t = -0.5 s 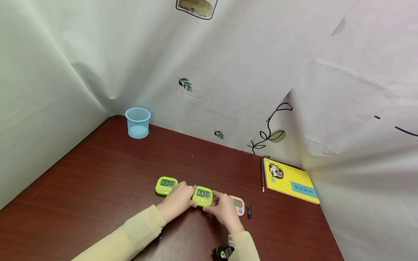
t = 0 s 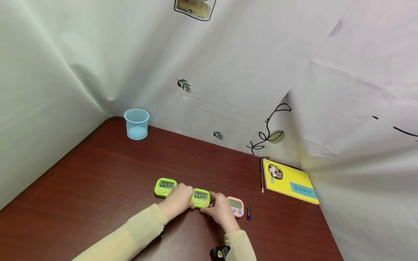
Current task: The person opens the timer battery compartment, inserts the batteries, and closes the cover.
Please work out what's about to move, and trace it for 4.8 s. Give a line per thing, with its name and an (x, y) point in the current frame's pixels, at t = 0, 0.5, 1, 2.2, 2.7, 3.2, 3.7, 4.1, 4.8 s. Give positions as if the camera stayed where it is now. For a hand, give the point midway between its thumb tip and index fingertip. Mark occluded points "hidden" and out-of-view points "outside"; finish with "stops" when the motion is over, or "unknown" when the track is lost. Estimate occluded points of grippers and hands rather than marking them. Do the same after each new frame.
pink digital timer: (236, 207) (236, 207) (230, 204) (235, 207) (234, 208) (233, 207) (233, 206) (230, 209) (227, 207)
left hand: (189, 207) (188, 207) (197, 199) (228, 209) (226, 213) (224, 211) (228, 207) (225, 209) (223, 208)
right hand: (200, 204) (204, 202) (221, 203) (234, 210) (234, 211) (233, 211) stops

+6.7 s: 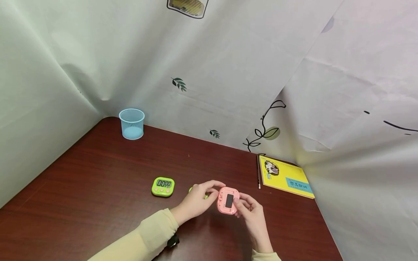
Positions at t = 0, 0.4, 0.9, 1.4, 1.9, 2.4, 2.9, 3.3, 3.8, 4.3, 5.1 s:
pink digital timer: (228, 201) (225, 203) (223, 205) (223, 207) (221, 203) (219, 202) (218, 201) (218, 202) (219, 205) (217, 206) (215, 206)
pink battery cover: (236, 202) (233, 203) (232, 207) (235, 210) (234, 208) (230, 215) (230, 223) stops
left hand: (220, 192) (222, 198) (221, 201) (221, 201) (218, 198) (216, 197) (215, 197) (215, 197) (216, 200) stops
right hand: (232, 200) (229, 202) (226, 206) (228, 208) (229, 205) (226, 212) (226, 223) (228, 221) (242, 211) (243, 213) (236, 207)

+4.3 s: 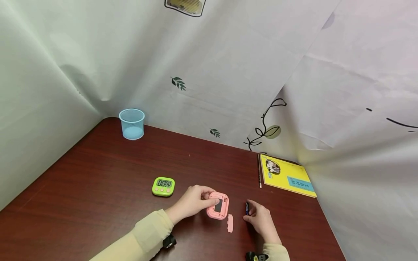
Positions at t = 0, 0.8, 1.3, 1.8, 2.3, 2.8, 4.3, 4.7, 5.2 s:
small dark blue battery: (248, 209) (240, 203) (231, 206) (224, 209) stops
right hand: (244, 213) (237, 207) (229, 210) (220, 213) (219, 212) (221, 207) (223, 207) (224, 223) (225, 227)

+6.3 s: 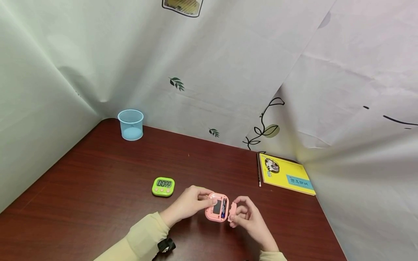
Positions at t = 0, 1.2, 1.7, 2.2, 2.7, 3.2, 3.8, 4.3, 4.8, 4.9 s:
pink digital timer: (217, 207) (217, 209) (218, 215) (217, 220) (218, 220) (219, 218) (222, 215) stops
pink battery cover: (233, 212) (229, 211) (227, 216) (225, 223) (226, 223) (227, 220) (228, 215) hidden hidden hidden
left hand: (214, 201) (215, 204) (216, 210) (217, 219) (218, 218) (218, 212) (217, 210) (217, 219) stops
right hand: (229, 213) (226, 211) (222, 216) (221, 228) (221, 228) (223, 223) (224, 216) (222, 221) (219, 224) (217, 224)

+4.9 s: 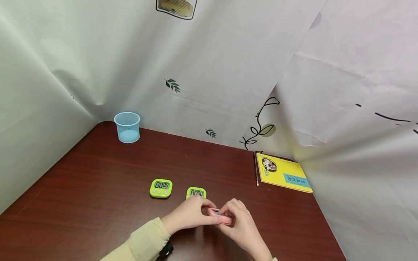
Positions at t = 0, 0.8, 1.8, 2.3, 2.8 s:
pink digital timer: (220, 216) (222, 212) (222, 211) (223, 207) (226, 202)
left hand: (216, 219) (217, 214) (216, 215) (217, 211) (219, 207)
right hand: (215, 223) (217, 216) (223, 216) (223, 211) (226, 207)

